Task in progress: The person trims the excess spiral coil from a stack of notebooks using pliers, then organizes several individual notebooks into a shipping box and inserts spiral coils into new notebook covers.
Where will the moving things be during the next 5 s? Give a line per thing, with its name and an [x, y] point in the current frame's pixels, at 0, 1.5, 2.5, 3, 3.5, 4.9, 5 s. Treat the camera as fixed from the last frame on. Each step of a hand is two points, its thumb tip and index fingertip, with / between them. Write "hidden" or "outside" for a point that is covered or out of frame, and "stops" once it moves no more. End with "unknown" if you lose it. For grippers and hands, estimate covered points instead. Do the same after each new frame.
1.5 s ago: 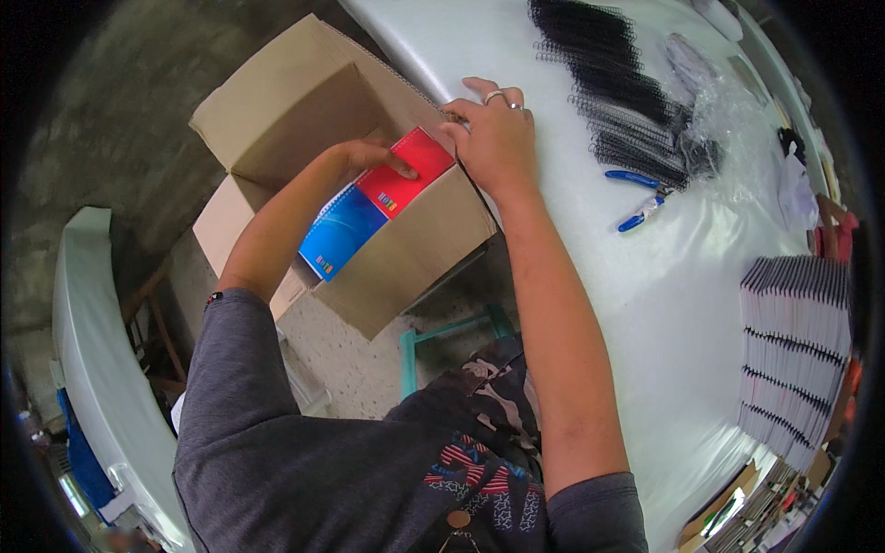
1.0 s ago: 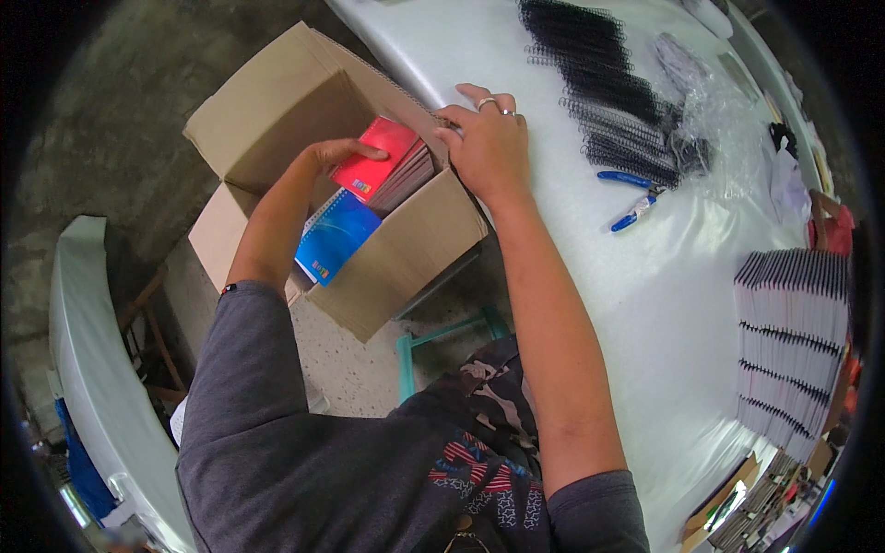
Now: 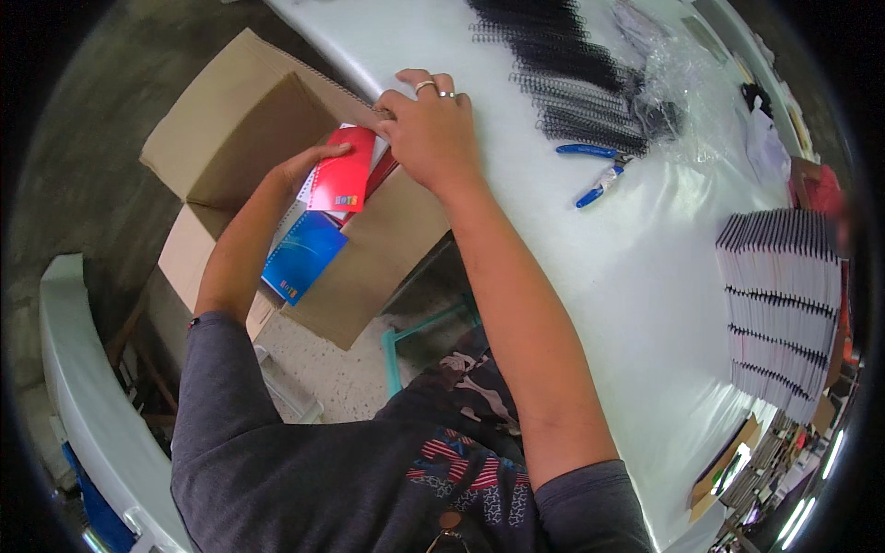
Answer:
stack of unbound red notebooks: [346, 171] [322, 164] [214, 152] [494, 249] [689, 341] [734, 343] [734, 343]
red punched notebook cover: hidden hidden hidden hidden [690, 384] [699, 432] [697, 421]
left hand: [352, 149]/[358, 167] [304, 148]/[319, 154] [186, 172]/[216, 145] [392, 264]/[447, 152] [673, 319]/[686, 300] [749, 365]/[699, 325] [723, 400]/[698, 365]
right hand: [385, 124]/[386, 110] [382, 125]/[382, 109] [379, 125]/[378, 109] [643, 245]/[585, 201] [714, 383]/[706, 367] [683, 432]/[684, 427] [679, 429]/[679, 422]

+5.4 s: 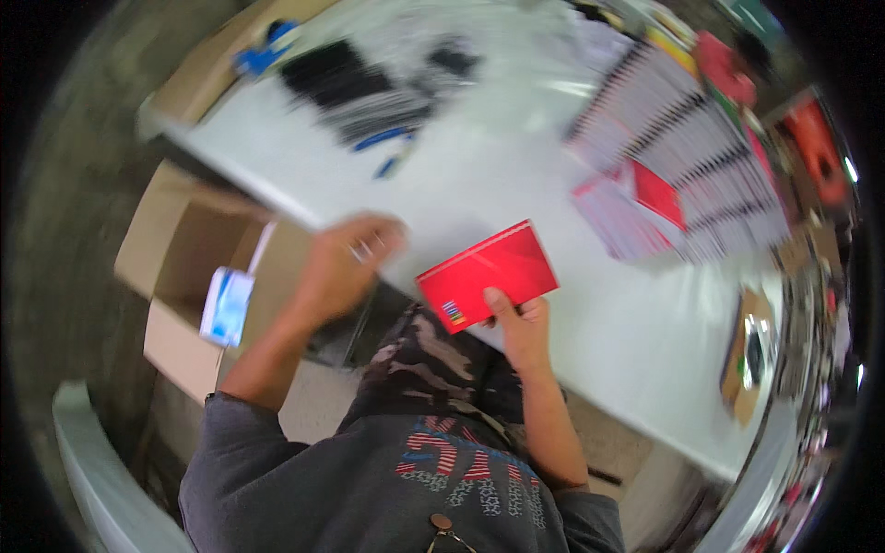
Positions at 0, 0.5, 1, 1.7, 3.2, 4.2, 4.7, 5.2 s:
red punched notebook cover: [487, 276] [369, 186] [364, 197] [361, 199] [423, 237] [599, 316] [638, 345] [672, 251]
stack of unbound red notebooks: [260, 249] [260, 249] [273, 253] [274, 254] [307, 204] [578, 281] [613, 315] [657, 263]
red punched notebook cover: hidden hidden hidden hidden hidden [579, 261] [525, 206] [523, 225]
left hand: [384, 240]/[381, 235] [266, 248]/[258, 242] [284, 262]/[286, 263] [282, 264]/[287, 264] [253, 218]/[291, 187] [585, 258]/[578, 260] [517, 180]/[516, 182] [513, 202]/[506, 194]
right hand: [490, 290]/[484, 285] [361, 191]/[377, 195] [351, 196]/[365, 200] [349, 196]/[361, 196] [435, 232]/[410, 211] [619, 314]/[602, 285] [656, 345]/[643, 317] [679, 240]/[673, 238]

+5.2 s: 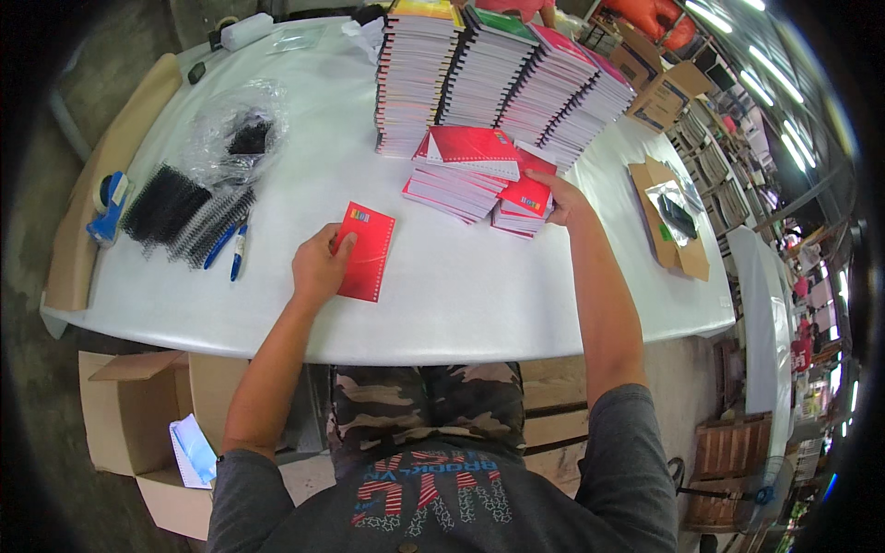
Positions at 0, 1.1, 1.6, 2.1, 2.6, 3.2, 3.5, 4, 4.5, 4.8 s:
cardboard box: [152, 429] [152, 429] [178, 428] [170, 440] [178, 431] [187, 439] stops
stack of unbound red notebooks: hidden hidden [205, 382] [205, 382] [205, 382] [207, 390] [201, 388] [197, 391] [177, 399] [107, 455]
left hand: [350, 236]/[342, 232] [149, 425]/[136, 419] [212, 468]/[175, 451] [207, 440]/[175, 443] [168, 431]/[145, 430] [212, 394]/[217, 394] [210, 401]/[212, 388] [206, 409]/[204, 389] [176, 408]/[185, 404] [107, 474]/[110, 456]
right hand: [525, 169]/[522, 170] outside [197, 394]/[225, 370] [162, 382]/[159, 359] [138, 346]/[121, 345] [138, 359]/[124, 351] stops

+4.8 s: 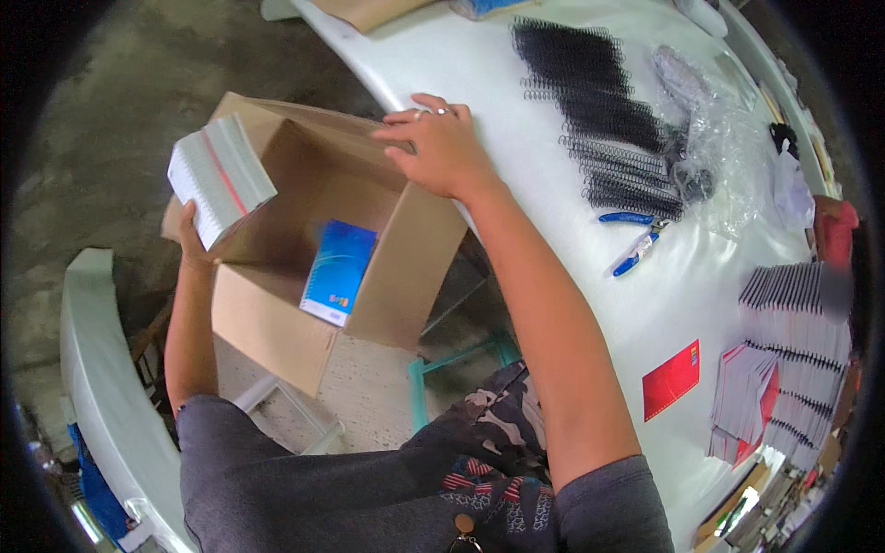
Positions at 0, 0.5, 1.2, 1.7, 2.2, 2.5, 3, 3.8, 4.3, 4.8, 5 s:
red punched notebook cover: [671, 380] [672, 364] [680, 498] [709, 409] hidden hidden hidden hidden hidden hidden hidden
stack of unbound red notebooks: [221, 180] [410, 256] [711, 417] [716, 444] stops
small red notebook: hidden hidden hidden hidden [665, 492] [652, 451] [653, 443] [662, 456] [660, 457] [657, 449] [653, 450]
black spiral coil: hidden hidden hidden hidden hidden hidden hidden [666, 353] [661, 427] [667, 416] [646, 415]
left hand: [198, 197]/[222, 176] [312, 271]/[377, 207] [718, 415]/[691, 401] [682, 447]/[721, 445] [649, 493]/[668, 492] [636, 428]/[665, 410] [626, 165]/[606, 111] [658, 356]/[669, 338] [665, 434]/[652, 418] [682, 417]/[651, 419] [681, 418]/[658, 419]
right hand: [396, 156]/[382, 135] [575, 382]/[642, 340] [681, 537]/[689, 538] [699, 471]/[729, 463] [676, 498]/[681, 475] [648, 468]/[666, 450] [648, 455]/[660, 438] [653, 465]/[669, 449] [654, 467]/[669, 451] [650, 462]/[662, 447] [646, 462]/[659, 449]

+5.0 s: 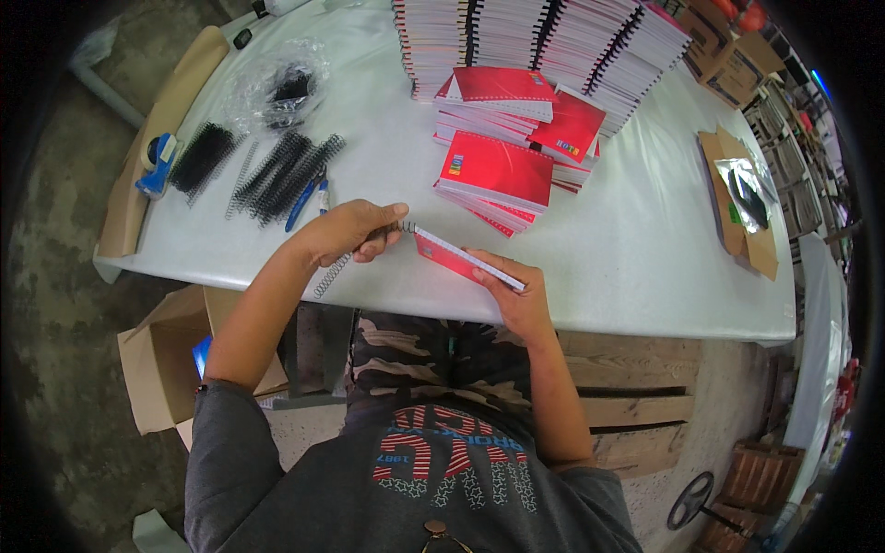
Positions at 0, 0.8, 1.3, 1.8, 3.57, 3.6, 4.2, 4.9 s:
small red notebook: [467, 260] [427, 275] [417, 289] [399, 302] [414, 288] [425, 300] [432, 278] [587, 253]
black spiral coil: [357, 249] [366, 249] [355, 264] [351, 274] [336, 258] [349, 245] [349, 247] [559, 266]
left hand: [406, 214]/[392, 239] [365, 265]/[373, 246] [354, 274]/[357, 252] [396, 307]/[329, 234] [450, 301]/[425, 219] [448, 310]/[436, 238] [430, 291]/[441, 275] [455, 185]/[474, 165]
right hand: [480, 275]/[472, 253] [430, 287]/[418, 261] [423, 300]/[405, 274] [420, 306]/[403, 284] [400, 317]/[398, 286] [403, 313]/[401, 286] [413, 287]/[408, 273] [600, 274]/[579, 250]

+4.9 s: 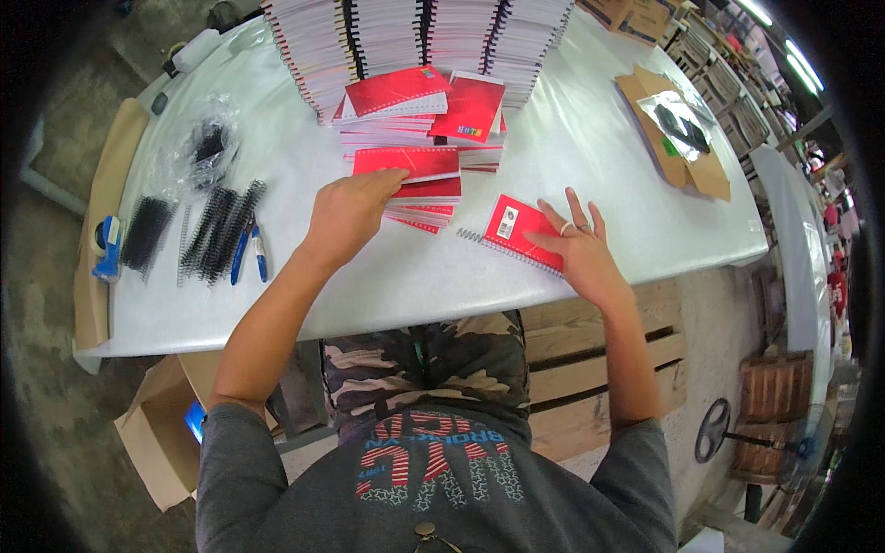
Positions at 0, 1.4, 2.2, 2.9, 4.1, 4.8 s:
small red notebook: [407, 166] [408, 267] [407, 263] [406, 281] [370, 315] [372, 316]
black spiral coil: hidden [194, 201] [333, 259] [342, 268] [324, 294] [325, 286]
left hand: [387, 196]/[401, 174] [222, 204]/[217, 206] [331, 240]/[328, 284] [350, 273]/[351, 254] [389, 372]/[349, 304] [396, 355]/[369, 293]
right hand: [549, 250]/[523, 232] [421, 276]/[408, 253] [423, 274]/[408, 253] [414, 285]/[399, 267] [384, 320]/[362, 293] [370, 323]/[355, 274]

